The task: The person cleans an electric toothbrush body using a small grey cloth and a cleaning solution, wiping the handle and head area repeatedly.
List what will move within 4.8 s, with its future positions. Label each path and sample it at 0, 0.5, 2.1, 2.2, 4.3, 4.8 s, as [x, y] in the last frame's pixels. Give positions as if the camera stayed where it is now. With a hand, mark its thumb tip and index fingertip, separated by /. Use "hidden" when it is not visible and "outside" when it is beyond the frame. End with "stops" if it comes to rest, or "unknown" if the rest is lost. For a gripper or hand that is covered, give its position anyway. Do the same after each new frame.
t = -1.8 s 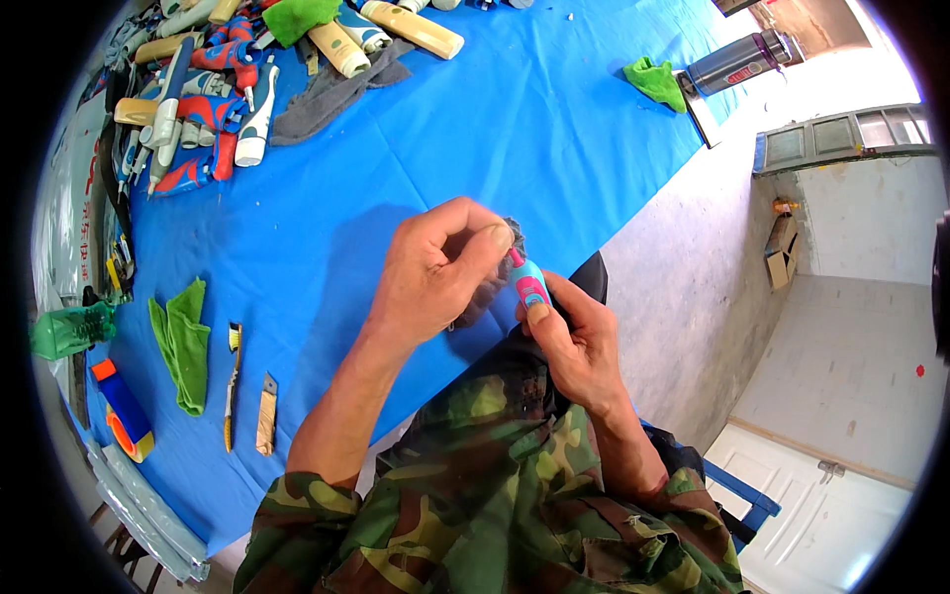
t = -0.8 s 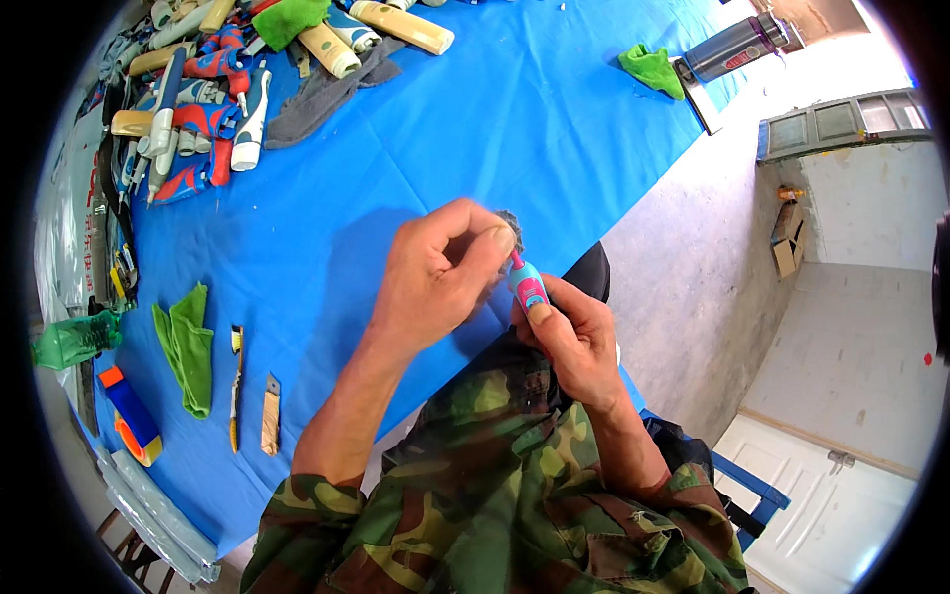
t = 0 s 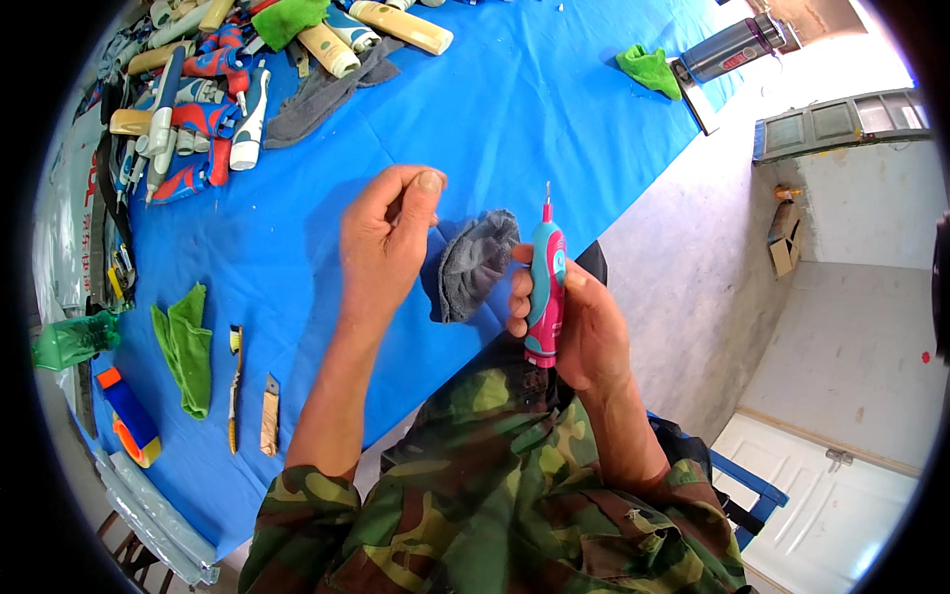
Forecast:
pink and teal electric toothbrush: [546, 291] [554, 256] [553, 203] [556, 205] [471, 241] [491, 232]
small grey cloth: [475, 264] [475, 264] [475, 264] [475, 264] [425, 164] [491, 217]
left hand: [434, 178]/[445, 188] [441, 192]/[439, 171] [488, 206]/[471, 175] [494, 214]/[475, 178] [412, 165]/[411, 145] [492, 228]/[493, 210]
right hand: [569, 272]/[514, 253] [577, 223]/[521, 212] [559, 174]/[535, 163] [566, 175]/[541, 164] [481, 209]/[448, 197] [502, 197]/[477, 186]

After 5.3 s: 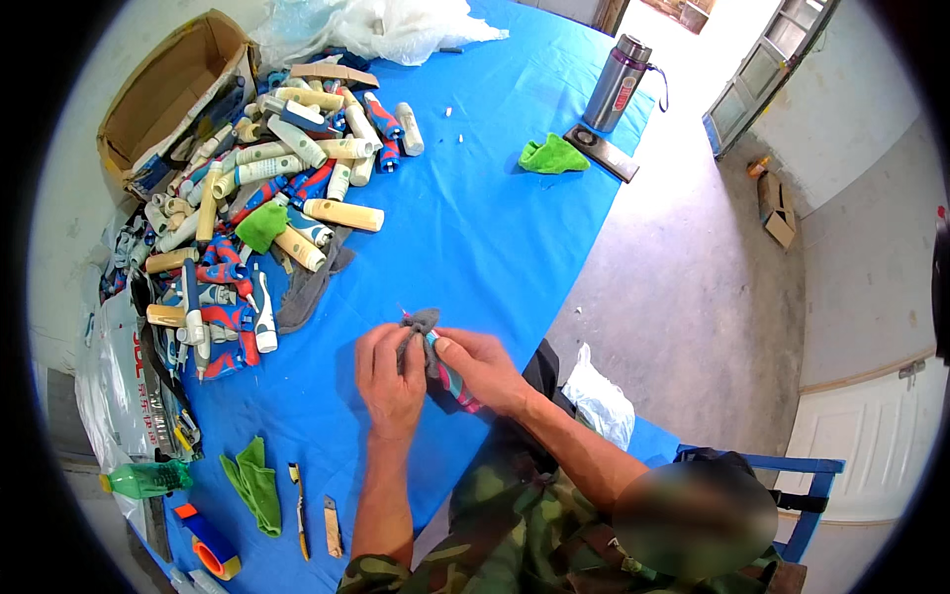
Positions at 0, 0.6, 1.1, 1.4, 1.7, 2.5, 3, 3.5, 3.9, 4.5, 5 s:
pink and teal electric toothbrush: [445, 371] [457, 348] [450, 368] [438, 370] [450, 347] [460, 360] [440, 362] [457, 350] [436, 367] [434, 366] [469, 344]
small grey cloth: [420, 342] [434, 337] [435, 349] [405, 344] [397, 319] [438, 335] [407, 330] [446, 342] [420, 344] [394, 337] [452, 339]
left hand: [415, 340]/[405, 332] [428, 346]/[419, 341] [423, 342]/[416, 335] [388, 327]/[380, 322] [380, 324]/[373, 320] [435, 341]/[428, 331] [385, 325]/[381, 319] [449, 359]/[445, 350] [417, 346]/[411, 339] [378, 324]/[375, 320] [460, 355]/[452, 350]
right hand: [438, 340]/[418, 332] [457, 319]/[434, 310] [440, 337]/[422, 346] [428, 363]/[415, 352] [450, 328]/[428, 318] [455, 330]/[434, 336] [435, 348]/[420, 338] [452, 319]/[427, 321] [431, 337]/[411, 340] [431, 345]/[415, 335] [464, 313]/[436, 302]

